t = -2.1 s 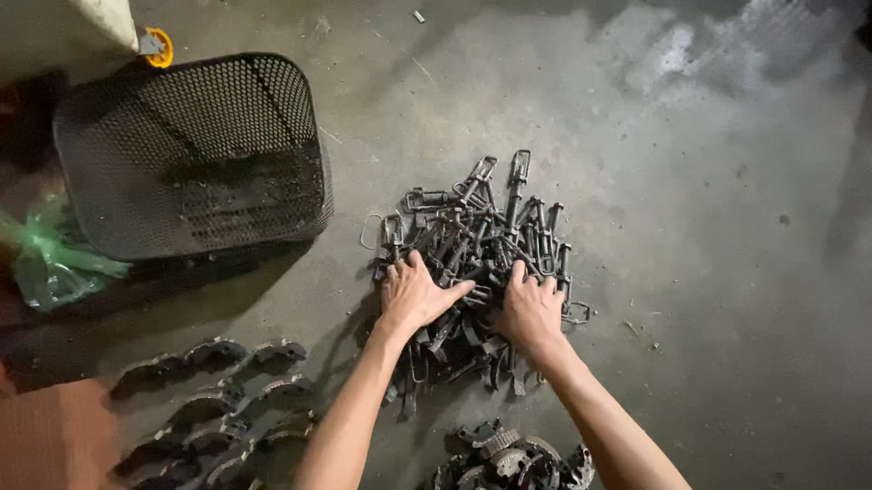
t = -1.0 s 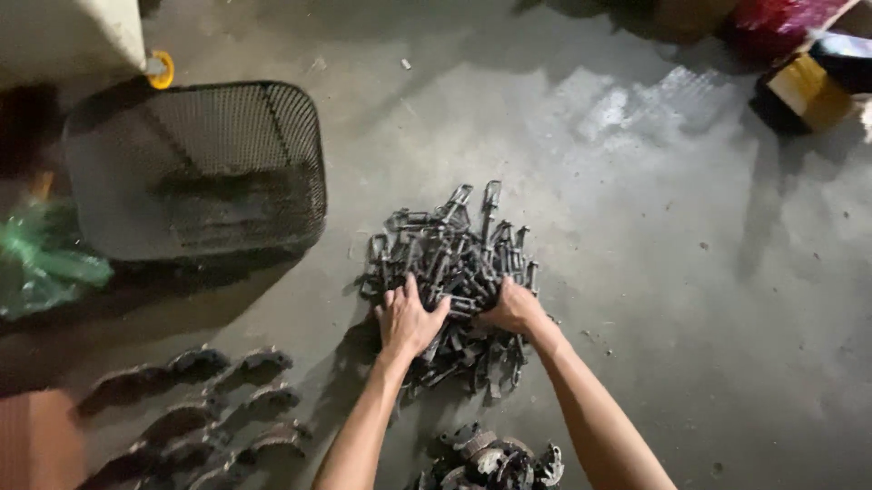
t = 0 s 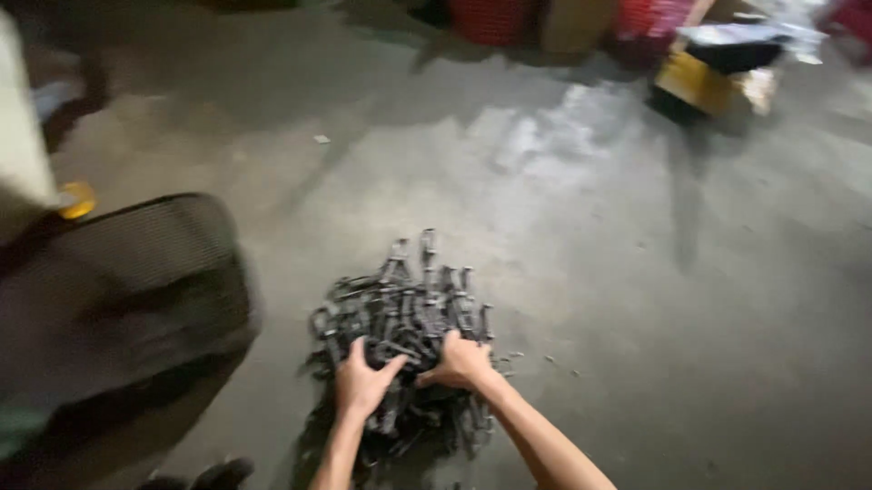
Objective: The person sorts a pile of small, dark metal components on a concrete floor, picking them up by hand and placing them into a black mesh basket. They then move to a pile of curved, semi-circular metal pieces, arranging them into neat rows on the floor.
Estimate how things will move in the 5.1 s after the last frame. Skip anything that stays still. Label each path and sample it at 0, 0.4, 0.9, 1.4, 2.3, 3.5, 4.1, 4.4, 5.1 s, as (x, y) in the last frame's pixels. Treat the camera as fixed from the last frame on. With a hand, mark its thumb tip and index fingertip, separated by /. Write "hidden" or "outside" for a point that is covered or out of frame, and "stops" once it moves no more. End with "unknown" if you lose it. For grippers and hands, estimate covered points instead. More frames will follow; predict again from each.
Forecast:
large bunch of dark looped bolts: (406, 347) (424, 346) (426, 347) (424, 340) (438, 347) (443, 288) (173, 309) stops
left hand: (401, 361)/(362, 343) (409, 359)/(372, 333) (411, 360)/(373, 328) (419, 357)/(373, 327) (430, 351)/(401, 342) (416, 313)/(408, 314) (131, 305)/(121, 315) (208, 336)/(199, 329) (397, 428)/(375, 381)
right hand: (421, 383)/(459, 349) (428, 370)/(457, 353) (434, 371)/(463, 345) (433, 365)/(466, 337) (432, 378)/(456, 351) (447, 336)/(463, 296) (192, 262)/(196, 202) (444, 338)/(455, 314) (406, 382)/(429, 349)

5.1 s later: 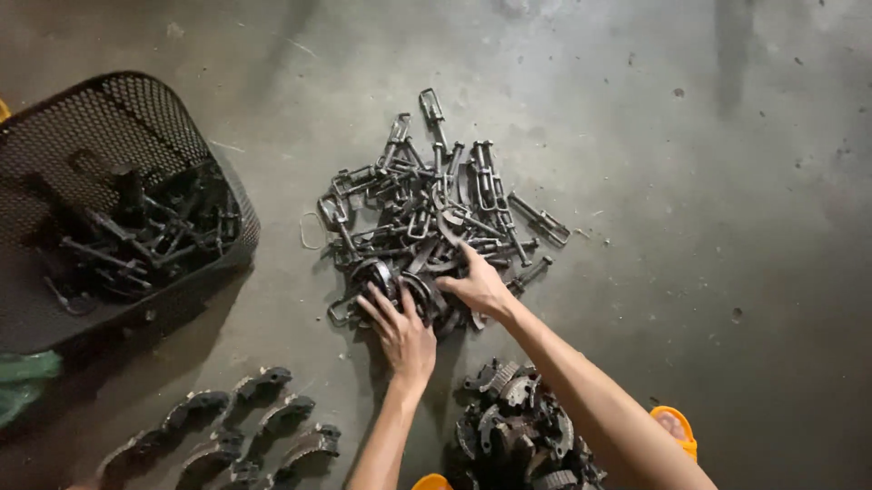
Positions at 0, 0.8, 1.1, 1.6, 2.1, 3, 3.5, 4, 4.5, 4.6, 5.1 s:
bunch of dark bolts and brackets: hidden hidden hidden hidden (451, 257) (428, 241) (427, 229) (441, 179) (168, 86) (95, 112) (140, 243)
left hand: (429, 322)/(399, 283) (443, 260)/(410, 225) (438, 195)/(378, 201) (443, 221)/(388, 220) (438, 223)/(398, 222) (428, 234)/(404, 232) (425, 245)/(410, 226) (425, 204)/(406, 182) (108, 158)/(85, 145) (39, 192)/(1, 177) (388, 356)/(355, 313)
right hand: (434, 281)/(453, 242) (537, 236)/(553, 224) (523, 204)/(531, 214) (495, 217)/(509, 213) (496, 242)/(496, 246) (436, 232)/(452, 240) (425, 242)/(435, 240) (434, 201)/(448, 194) (80, 157)/(95, 132) (24, 172)/(45, 119) (476, 300)/(436, 246)

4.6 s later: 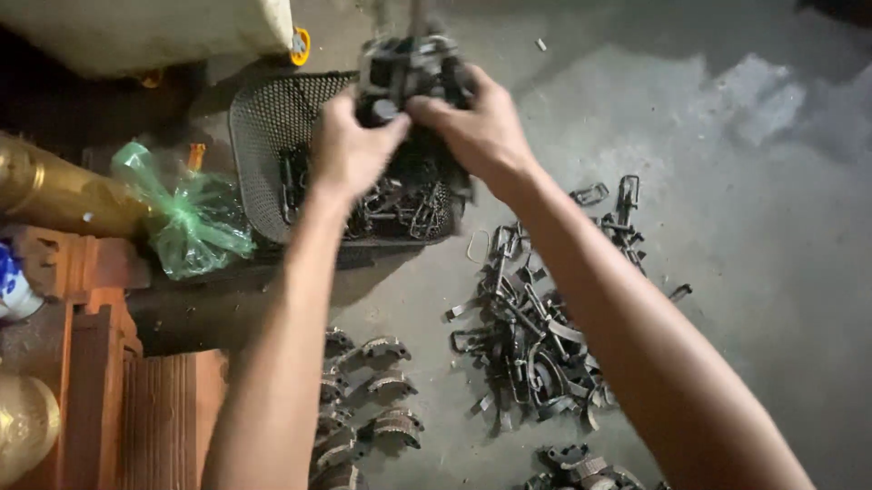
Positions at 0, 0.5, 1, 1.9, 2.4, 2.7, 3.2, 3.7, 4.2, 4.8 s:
bunch of dark bolts and brackets: (416, 82) (368, 184) (368, 184) hidden hidden hidden hidden hidden hidden hidden
bunch of dark metal strips and bolts: hidden (554, 341) (554, 341) (547, 330) (525, 312) (552, 306) (544, 297) (607, 316) (547, 148) (379, 176)
left hand: (405, 124)/(389, 103) (516, 384)/(506, 330) (530, 351)/(540, 312) (552, 324)/(509, 319) (528, 307)/(498, 306) unknown
right hand: (421, 109)/(440, 79) (608, 381)/(599, 312) (588, 355)/(583, 318) (609, 333)/(613, 318) (593, 313)/(632, 324) (603, 314)/(632, 320) (618, 321)/(621, 309) (644, 327)/(651, 311) (548, 194)/(571, 157) (660, 362)/(691, 358)

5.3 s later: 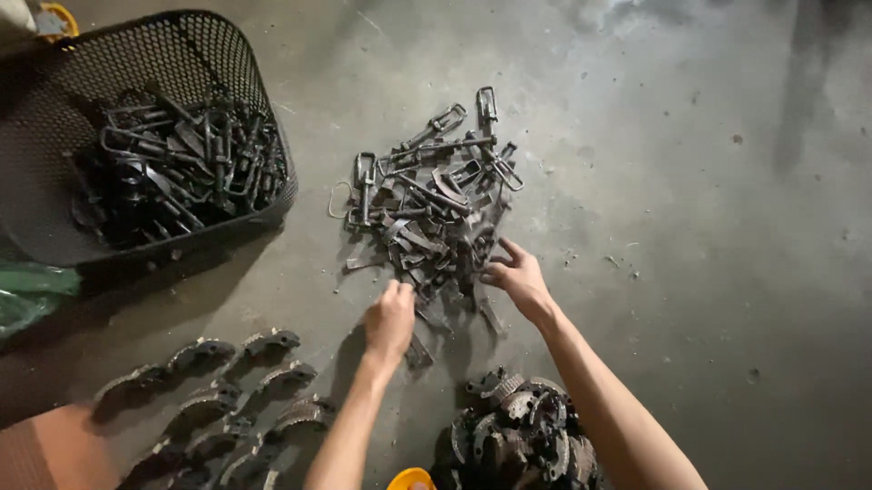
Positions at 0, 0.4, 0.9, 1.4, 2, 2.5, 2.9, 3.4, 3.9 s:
bunch of dark metal strips and bolts: (443, 252) (443, 252) (443, 252) (425, 249) (437, 254) (439, 255) (453, 261) (370, 178) (123, 160)
left hand: (410, 299)/(409, 294) (402, 356)/(389, 315) (420, 305)/(412, 298) (378, 209)/(335, 199) (434, 246)/(407, 242) (438, 246)/(413, 239) (443, 237)/(424, 231) (367, 135)/(346, 141) (154, 175)/(96, 150)
right hand: (490, 266)/(503, 238) (478, 311)/(486, 285) (498, 263)/(506, 255) (461, 253)/(500, 240) (437, 260)/(475, 250) (435, 276)/(448, 263) (465, 273)/(472, 273) (401, 195)/(421, 180) (289, 153)/(314, 108)

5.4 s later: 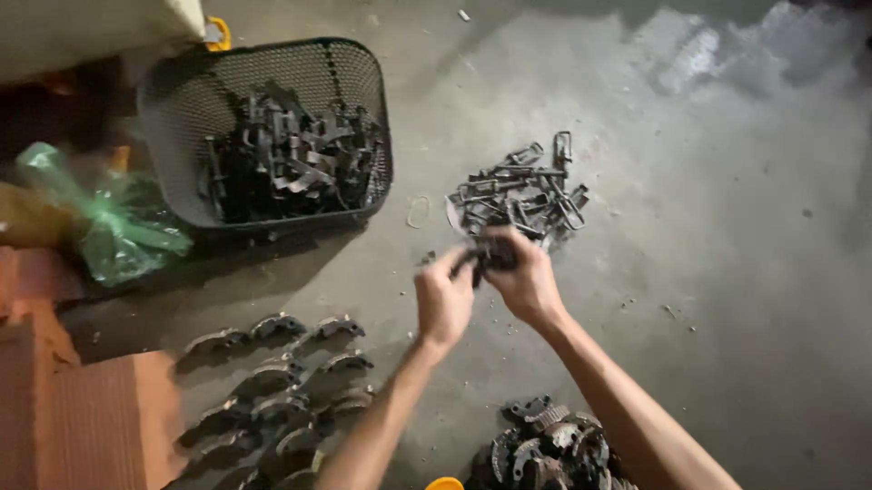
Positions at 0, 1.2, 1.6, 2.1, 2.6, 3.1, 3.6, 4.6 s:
small bunch of looped bolts: (518, 200) (535, 211) (528, 233) (527, 258) (426, 136) (289, 156) (289, 156) hidden
curved metal strip: hidden hidden hidden (476, 282) (476, 282) (476, 282) (484, 296) (325, 148)
left hand: (473, 257)/(481, 246) (534, 205)/(505, 171) (530, 241)/(515, 236) (529, 248)/(520, 248) (432, 119)/(421, 127) (341, 192)/(335, 180) (444, 283)/(441, 270) (346, 186)/(314, 166)
right hand: (482, 273)/(479, 231) (537, 225)/(568, 223) (525, 258)/(538, 236) (535, 265)/(529, 240) (440, 143)/(421, 112) (497, 203)/(494, 193) (509, 305)/(506, 299) (519, 221)/(570, 216)

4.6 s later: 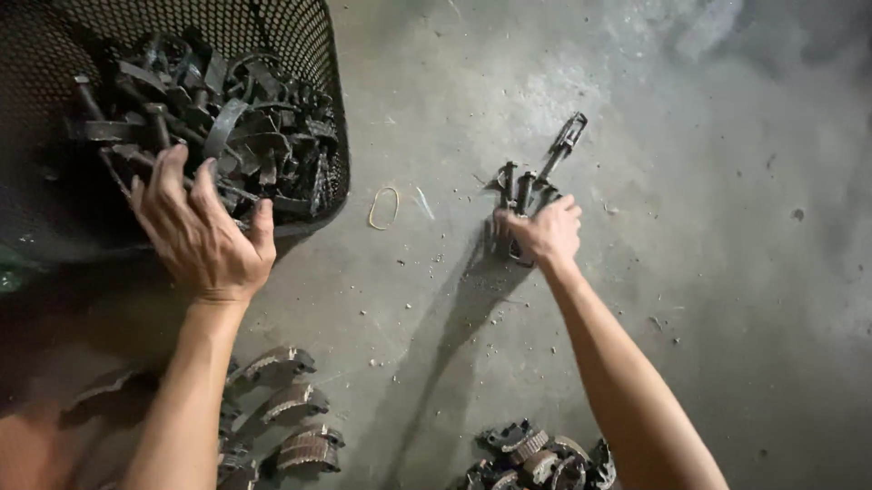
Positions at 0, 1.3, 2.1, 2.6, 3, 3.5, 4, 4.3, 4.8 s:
bolt with U-shaped loop: (560, 148) (543, 141) (492, 163) hidden hidden hidden hidden hidden hidden
yellow rubber band: (384, 207) (384, 207) (384, 207) (384, 207) (385, 216) (530, 219) (686, 224) stops
few looped bolts: (522, 211) (190, 95) (190, 95) (190, 95) (190, 95) hidden hidden hidden hidden
left hand: (265, 194)/(208, 158) (256, 198)/(210, 154) (269, 208)/(172, 153) (275, 204)/(225, 158) (268, 204)/(231, 158) (264, 194)/(195, 150) (276, 205)/(208, 160) (319, 272)/(252, 226) outside
right hand: (502, 210)/(562, 207) (557, 126)/(563, 86) (456, 134)/(458, 154) (421, 177)/(413, 164) (385, 189)/(390, 184) (564, 179)/(569, 187) (824, 280)/(831, 285) (670, 431)/(676, 425) (622, 483)/(617, 474)

